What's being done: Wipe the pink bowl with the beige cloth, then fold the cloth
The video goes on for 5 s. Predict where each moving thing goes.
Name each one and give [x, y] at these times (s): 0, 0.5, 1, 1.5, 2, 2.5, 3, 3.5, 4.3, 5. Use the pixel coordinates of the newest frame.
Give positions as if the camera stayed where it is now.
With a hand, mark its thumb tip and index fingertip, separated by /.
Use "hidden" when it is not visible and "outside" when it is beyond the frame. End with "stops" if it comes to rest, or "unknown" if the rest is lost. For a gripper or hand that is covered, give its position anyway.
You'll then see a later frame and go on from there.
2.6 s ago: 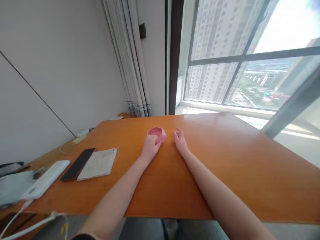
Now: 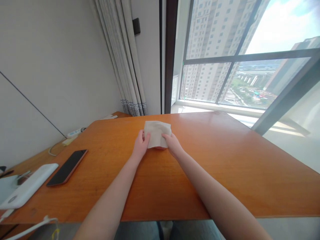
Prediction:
pink bowl: [158, 147] [157, 137] [157, 133] [155, 135] [152, 136] [152, 134] stops
beige cloth: [157, 133] [160, 138] [159, 136] [157, 140] stops
left hand: [149, 134]/[148, 135] [154, 139]/[154, 137] [155, 136]/[159, 135] [153, 137]/[152, 135] [151, 137]/[147, 131] [152, 137]/[147, 135] [153, 137]/[148, 133] [151, 135]/[147, 132] [149, 138]/[146, 138] [149, 135]/[145, 129]
right hand: [167, 131]/[163, 127] [160, 146]/[158, 142] [156, 145]/[157, 143] [157, 148]/[157, 144] [155, 148]/[154, 144] [156, 146]/[155, 143] stops

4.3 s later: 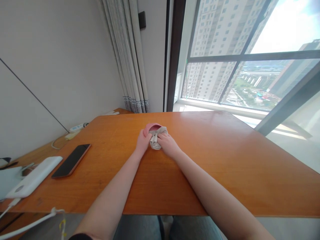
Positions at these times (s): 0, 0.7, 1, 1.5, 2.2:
left hand: [153, 135]/[150, 135] [153, 132]/[149, 126] [153, 135]/[148, 131] [157, 133]/[152, 128] [155, 133]/[146, 126]

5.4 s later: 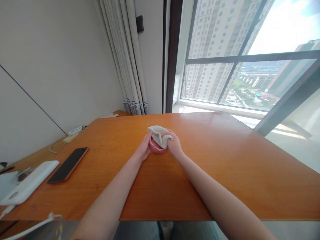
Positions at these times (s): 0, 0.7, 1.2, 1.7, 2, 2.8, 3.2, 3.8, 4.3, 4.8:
pink bowl: [158, 145] [160, 145] [160, 141] [158, 139] [160, 143] [156, 141] [158, 143] [155, 137] [150, 136] [160, 141]
beige cloth: [161, 135] [161, 134] [163, 131] [162, 130] [161, 133] [158, 133] [160, 133] [175, 127] [161, 131] [166, 129]
left hand: [152, 131]/[159, 133] [155, 134]/[158, 133] [156, 133]/[157, 130] [155, 133]/[155, 127] [156, 134]/[157, 130] [153, 134]/[152, 130] [156, 135]/[158, 135] [150, 135]/[152, 133] [147, 133]/[150, 131] [155, 134]/[156, 134]
right hand: [165, 139]/[160, 138] [169, 138]/[164, 136] [169, 140]/[165, 135] [165, 139]/[162, 134] [168, 138]/[162, 134] [163, 141]/[160, 136] [167, 138]/[163, 136] [177, 130]/[174, 126] [160, 140]/[161, 132] [168, 132]/[166, 128]

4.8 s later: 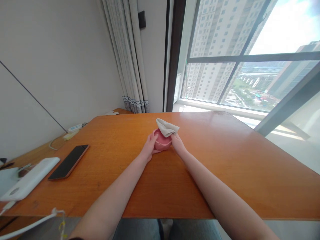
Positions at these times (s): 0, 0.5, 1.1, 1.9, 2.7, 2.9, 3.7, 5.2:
pink bowl: [162, 139] [163, 139] [164, 139] [162, 141] [159, 135] [158, 134] [149, 133] [211, 127]
beige cloth: [167, 127] [169, 127] [169, 127] [164, 128] [167, 127] [168, 126] [163, 131] [161, 150]
right hand: [170, 131]/[167, 127] [172, 132]/[169, 128] [173, 132]/[169, 126] [169, 132]/[166, 127] [168, 134]/[166, 128] [168, 133]/[167, 128] [163, 134]/[162, 129] [216, 128]/[215, 129]

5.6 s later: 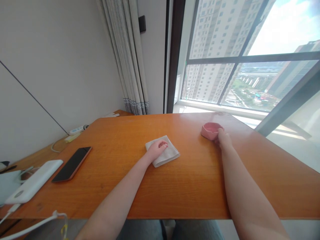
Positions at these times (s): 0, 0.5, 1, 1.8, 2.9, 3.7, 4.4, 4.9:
beige cloth: [163, 151] [163, 151] [162, 150] [155, 143] [167, 140] [164, 137] [164, 139] [161, 142]
left hand: [168, 146]/[168, 145] [169, 147]/[169, 146] [171, 161]/[175, 154] [142, 136]/[141, 134] [160, 148]/[162, 147] [152, 145]/[157, 147] [153, 141]/[155, 137] [149, 141]/[146, 139]
right hand: [218, 130]/[219, 133] [220, 130]/[218, 133] [220, 131]/[219, 134] [160, 151]/[158, 146] [179, 144]/[179, 142] [178, 141]/[175, 140] [171, 139]/[172, 135] [171, 140]/[174, 137]

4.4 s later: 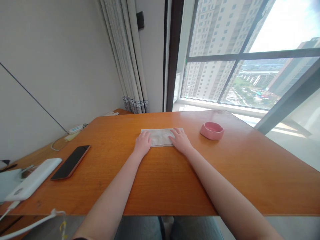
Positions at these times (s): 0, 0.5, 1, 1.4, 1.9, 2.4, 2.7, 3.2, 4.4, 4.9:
beige cloth: [162, 137] [159, 141] [161, 141] [157, 140] [156, 139] [155, 140] [156, 142] [157, 141] [239, 160] [239, 160]
left hand: [151, 139]/[153, 136] [147, 140]/[144, 137] [145, 140]/[143, 140] [139, 139]/[137, 134] [147, 133]/[144, 125] [163, 144]/[166, 142] [168, 146]/[171, 143] [153, 136]/[154, 133] [156, 140]/[158, 136] [162, 136]/[163, 137]
right hand: [170, 137]/[171, 133] [170, 138]/[172, 135] [170, 140]/[174, 134] [168, 141]/[172, 134] [164, 141]/[168, 135] [170, 139]/[166, 139] [170, 140]/[167, 139] [158, 145]/[160, 142] [184, 137]/[180, 134] [164, 133]/[162, 132]

